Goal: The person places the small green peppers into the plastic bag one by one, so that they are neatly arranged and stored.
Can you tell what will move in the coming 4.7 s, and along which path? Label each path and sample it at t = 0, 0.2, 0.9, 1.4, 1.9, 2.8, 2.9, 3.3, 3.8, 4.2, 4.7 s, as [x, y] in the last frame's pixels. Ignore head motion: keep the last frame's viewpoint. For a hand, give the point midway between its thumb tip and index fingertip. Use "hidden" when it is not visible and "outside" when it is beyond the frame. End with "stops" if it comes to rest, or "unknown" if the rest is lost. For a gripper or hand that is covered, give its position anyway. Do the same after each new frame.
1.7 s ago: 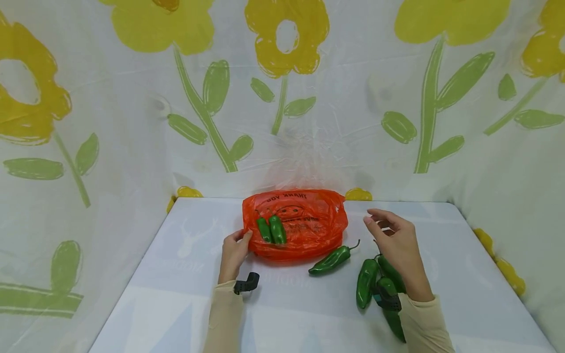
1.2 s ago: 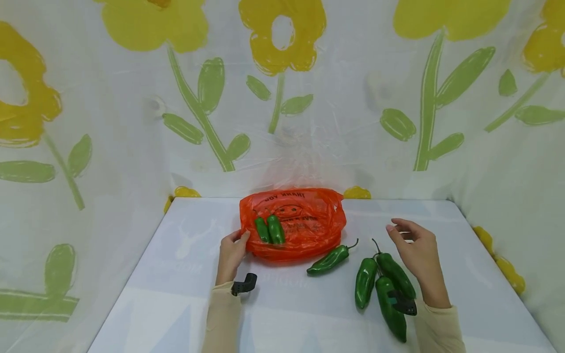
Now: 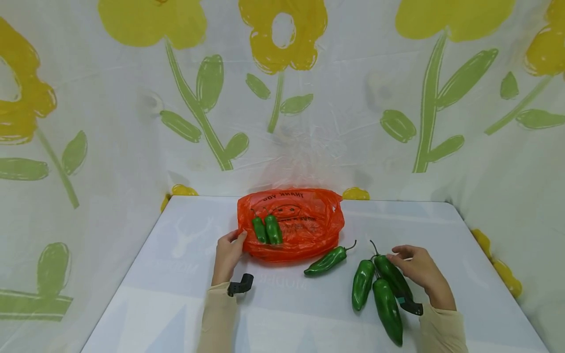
green pepper: [394, 277] [394, 277] [393, 276] [393, 275] [394, 269] [389, 260] [389, 259] [384, 253] [378, 249] [367, 241] [353, 233]
right hand: [391, 254] [390, 257] [389, 268] [390, 267] [394, 260] [391, 250] [391, 250] [386, 245] [382, 240] [370, 232] [356, 222]

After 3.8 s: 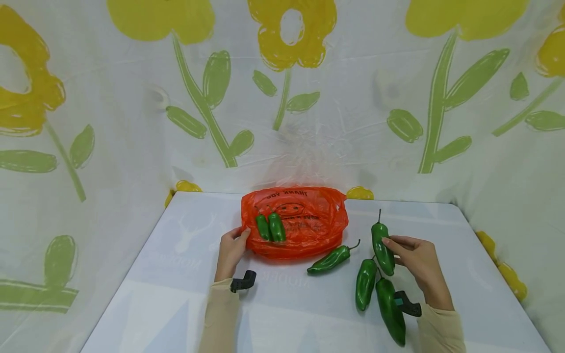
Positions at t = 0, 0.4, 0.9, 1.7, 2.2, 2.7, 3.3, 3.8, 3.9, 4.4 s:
green pepper: [382, 249] [371, 241] [358, 232] [337, 218] [324, 215] [314, 213] [303, 213] [299, 214] [299, 215] [295, 217]
right hand: [386, 240] [374, 231] [361, 221] [338, 210] [325, 207] [314, 205] [302, 206] [298, 207] [298, 208] [295, 211]

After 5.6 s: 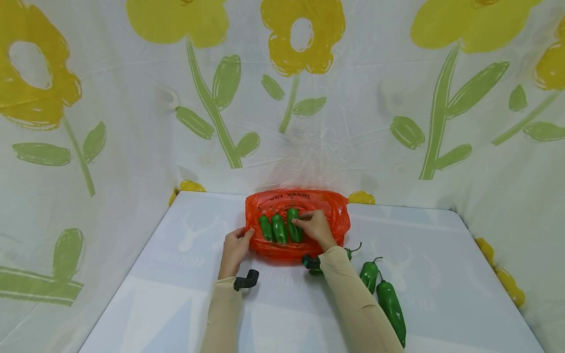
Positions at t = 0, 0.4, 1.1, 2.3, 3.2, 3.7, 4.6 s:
right hand: [294, 220] [292, 222] [287, 224] [285, 227] [289, 221] [296, 213] [348, 224]

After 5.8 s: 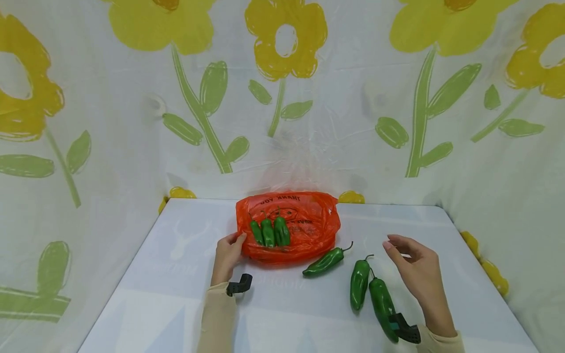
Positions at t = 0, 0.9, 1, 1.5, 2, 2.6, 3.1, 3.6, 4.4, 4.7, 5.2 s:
large green pepper: [384, 309] [384, 309] [384, 309] [384, 309] [384, 309] [383, 308] [382, 308] [382, 308] [385, 307] [383, 302] [378, 293]
right hand: [385, 241] [395, 263] [395, 268] [393, 282] [388, 291] [383, 299] [382, 302] [382, 303] [389, 300] [388, 295] [386, 284]

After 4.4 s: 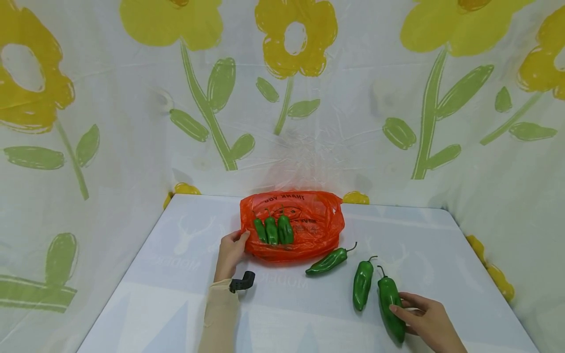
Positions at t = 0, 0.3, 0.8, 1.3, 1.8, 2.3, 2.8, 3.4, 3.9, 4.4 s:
large green pepper: [391, 309] [391, 304] [387, 294] [380, 283] [371, 269] [364, 256] [357, 247] [343, 234] [334, 227] [326, 224]
right hand: [391, 302] [391, 297] [389, 286] [383, 275] [374, 263] [366, 250] [358, 241] [346, 228] [336, 222] [328, 218]

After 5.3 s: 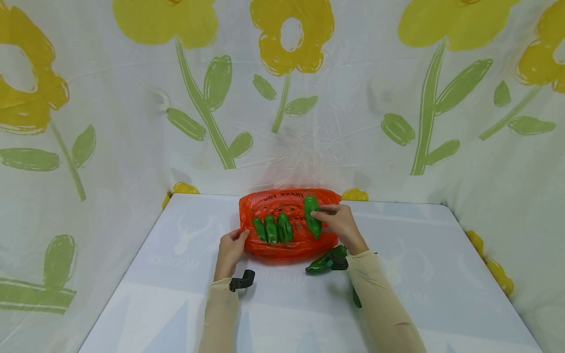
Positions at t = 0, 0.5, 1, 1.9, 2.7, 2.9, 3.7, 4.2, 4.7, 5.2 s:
large green pepper: [313, 216] [308, 216] [303, 217] [299, 224] [296, 227] stops
right hand: [313, 210] [309, 210] [304, 212] [299, 222] [296, 227] [296, 227] [295, 227] [295, 227] [296, 226] [299, 220]

